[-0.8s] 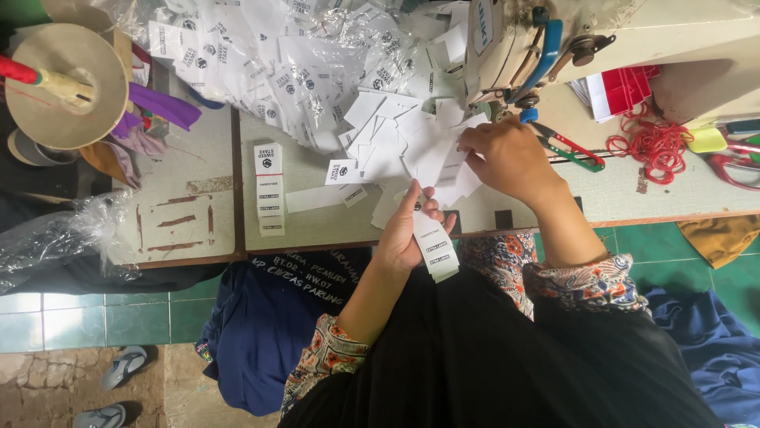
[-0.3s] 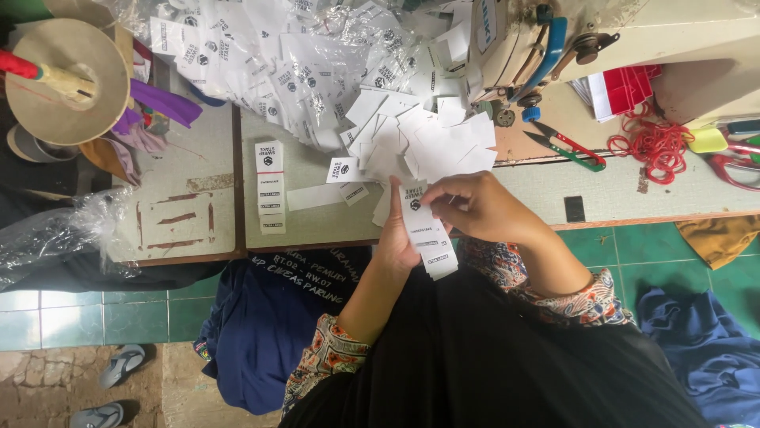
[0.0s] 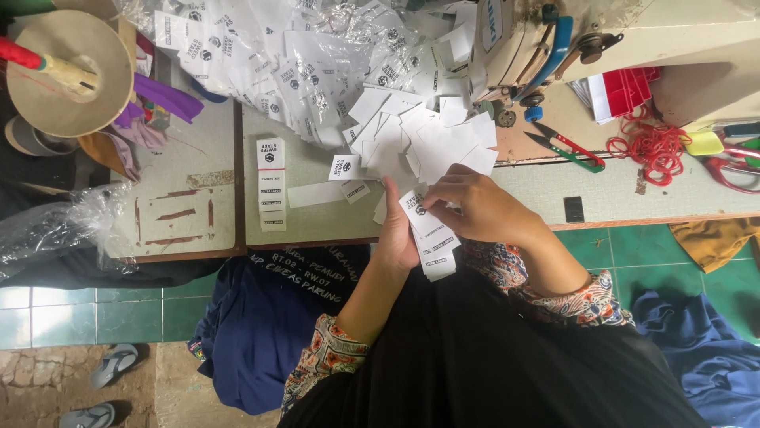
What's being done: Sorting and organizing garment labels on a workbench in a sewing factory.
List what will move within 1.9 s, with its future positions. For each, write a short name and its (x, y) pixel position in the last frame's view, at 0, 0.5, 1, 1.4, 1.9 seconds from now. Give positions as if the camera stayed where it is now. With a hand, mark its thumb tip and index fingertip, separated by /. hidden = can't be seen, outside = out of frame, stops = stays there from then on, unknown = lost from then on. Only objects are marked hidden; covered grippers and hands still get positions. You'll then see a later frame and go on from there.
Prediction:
single white garment label: (426, 222) (434, 227) (437, 237) (432, 234) (430, 227)
left hand: (386, 171)/(445, 179) (407, 183)/(449, 195) (437, 189)/(447, 203) (432, 189)/(441, 196) (411, 179)/(420, 185)
right hand: (428, 206)/(419, 209) (430, 204)/(424, 205) (417, 189)/(412, 190) (464, 152)/(472, 142) (453, 157)/(455, 153)

